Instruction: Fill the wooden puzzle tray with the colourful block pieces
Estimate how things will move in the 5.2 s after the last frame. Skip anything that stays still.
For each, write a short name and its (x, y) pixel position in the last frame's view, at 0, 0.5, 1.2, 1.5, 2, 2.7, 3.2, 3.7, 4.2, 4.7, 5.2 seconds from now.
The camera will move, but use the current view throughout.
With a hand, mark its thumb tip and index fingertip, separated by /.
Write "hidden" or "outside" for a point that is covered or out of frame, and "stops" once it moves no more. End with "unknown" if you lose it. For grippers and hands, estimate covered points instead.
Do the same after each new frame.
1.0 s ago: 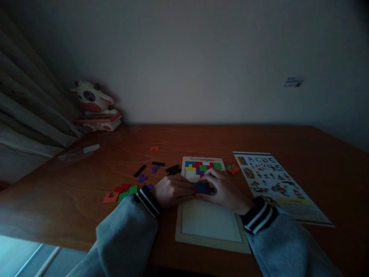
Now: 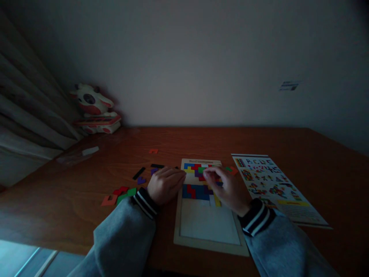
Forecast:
black bar piece: (173, 173) (173, 173) (174, 173) (174, 173) (184, 175) (190, 176) (189, 176) (193, 179) stops
left hand: (184, 179)/(187, 176) (172, 172)/(174, 167) (171, 176)/(174, 172) (170, 176)/(174, 172) (181, 178)/(185, 176) (188, 177)/(190, 176) (188, 181)/(191, 179) (192, 190)/(194, 184) stops
right hand: (206, 175)/(204, 173) (214, 167)/(211, 166) (213, 168)/(210, 167) stops

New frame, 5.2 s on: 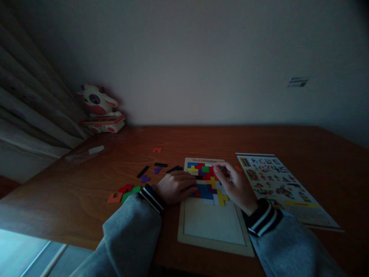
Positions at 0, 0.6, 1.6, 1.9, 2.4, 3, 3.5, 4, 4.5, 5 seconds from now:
yellow T-shaped piece: (163, 194) (163, 194) (163, 194) (163, 194) (163, 194) (163, 194) (163, 194) (163, 193) (163, 183) (181, 174)
left hand: (196, 190)/(199, 184) (196, 191)/(198, 188) (198, 203)/(199, 190) (197, 200)/(198, 190) (175, 169)/(177, 167) (170, 174)/(175, 168) (163, 178)/(165, 174) (165, 203)/(164, 189) (161, 185)/(169, 181) (183, 177)/(188, 177)
right hand: (215, 168)/(213, 168) (215, 168)/(212, 168) (204, 187)/(203, 179) (201, 194)/(201, 182) (208, 179)/(206, 177) stops

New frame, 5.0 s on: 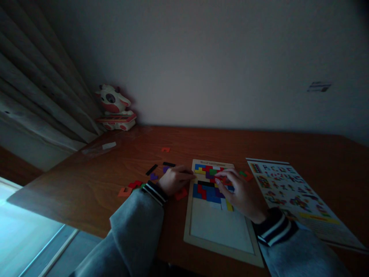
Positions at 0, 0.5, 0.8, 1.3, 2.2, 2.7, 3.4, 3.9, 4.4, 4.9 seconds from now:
yellow T-shaped piece: (190, 174) (197, 177) stops
red block piece: (135, 185) (135, 185) (135, 185) (135, 185) (135, 185) (135, 185) (142, 187) (188, 158) (203, 172) (203, 174)
left hand: (191, 177)/(196, 178) (192, 181)/(201, 182) (193, 182)/(201, 182) (194, 189)/(205, 186) (166, 174)/(169, 171) (138, 201)/(138, 176) (147, 183)/(154, 177) (194, 161)/(194, 154) (202, 169)/(199, 169) (204, 171)/(206, 171)
right hand: (218, 180)/(216, 177) (218, 180)/(217, 177) (218, 181)/(216, 178) (218, 181)/(216, 179) (219, 180)/(217, 177) (218, 181)/(217, 177) (220, 179)/(218, 176) (221, 175)/(220, 172) (206, 178)/(203, 170) (206, 180)/(203, 170)

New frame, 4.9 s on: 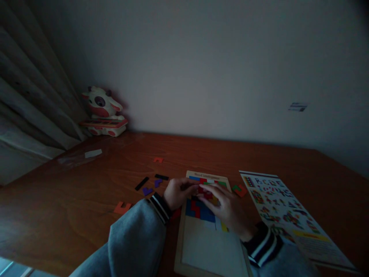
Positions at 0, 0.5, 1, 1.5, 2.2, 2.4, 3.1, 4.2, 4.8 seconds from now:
left hand: (200, 186)/(202, 185) (198, 182)/(198, 183) (187, 194)/(199, 195) (190, 197)/(200, 195) (208, 232)/(211, 227) (212, 240)/(215, 231) outside/(215, 238) outside/(215, 238) outside/(215, 238)
right hand: (203, 197)/(200, 186) (205, 196)/(199, 190) (204, 196)/(196, 194) (206, 192)/(201, 188) (235, 235)/(227, 230) (237, 256)/(228, 234) (232, 263)/(226, 233) (230, 262)/(222, 235) (230, 265)/(222, 236)

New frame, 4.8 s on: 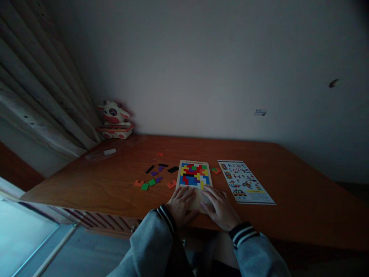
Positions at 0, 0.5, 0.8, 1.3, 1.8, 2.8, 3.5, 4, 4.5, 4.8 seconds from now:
purple block piece: (159, 179) (159, 179) (159, 179) (159, 179) (159, 179) (160, 183) (181, 189) (201, 194) (209, 186) (208, 187)
left hand: (197, 213)/(197, 193) (198, 213)/(197, 194) (198, 213)/(197, 193) (196, 212)/(196, 192) (181, 196)/(182, 183) (162, 188)/(165, 183) (162, 189)/(166, 184) (200, 197)/(201, 197) (188, 189)/(188, 184) (187, 192)/(188, 184)
right hand: (203, 203)/(201, 192) (203, 204)/(201, 192) (215, 193)/(212, 188) (211, 197)/(219, 206) (211, 199)/(220, 208) (212, 199)/(214, 201) (213, 199)/(213, 196) (205, 200)/(202, 197) (212, 184)/(211, 184) (210, 184)/(210, 184)

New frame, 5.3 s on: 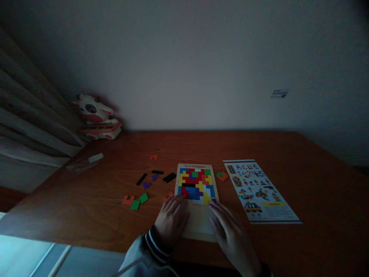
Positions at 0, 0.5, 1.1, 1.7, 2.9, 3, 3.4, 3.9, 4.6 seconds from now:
green square piece: (220, 175) (220, 175) (220, 175) hidden (201, 214) (192, 224) hidden hidden (158, 202)
orange U-shaped piece: (223, 177) (223, 177) (223, 177) hidden (209, 218) (199, 227) (197, 231) (195, 230) (217, 216)
left hand: (187, 213)/(189, 202) (187, 213)/(190, 203) (185, 213)/(189, 202) (175, 210)/(177, 199) (185, 224)/(185, 213) (187, 229)/(187, 216) (188, 237)/(191, 225) (187, 233)/(189, 225) (158, 206)/(157, 198)
right hand: (214, 222)/(209, 206) (209, 224)/(207, 205) (208, 226)/(208, 203) (218, 179)/(217, 172) (202, 218)/(203, 210) (191, 229)/(195, 226) (188, 231)/(194, 234) (186, 230)/(191, 231) (218, 221)/(215, 215)

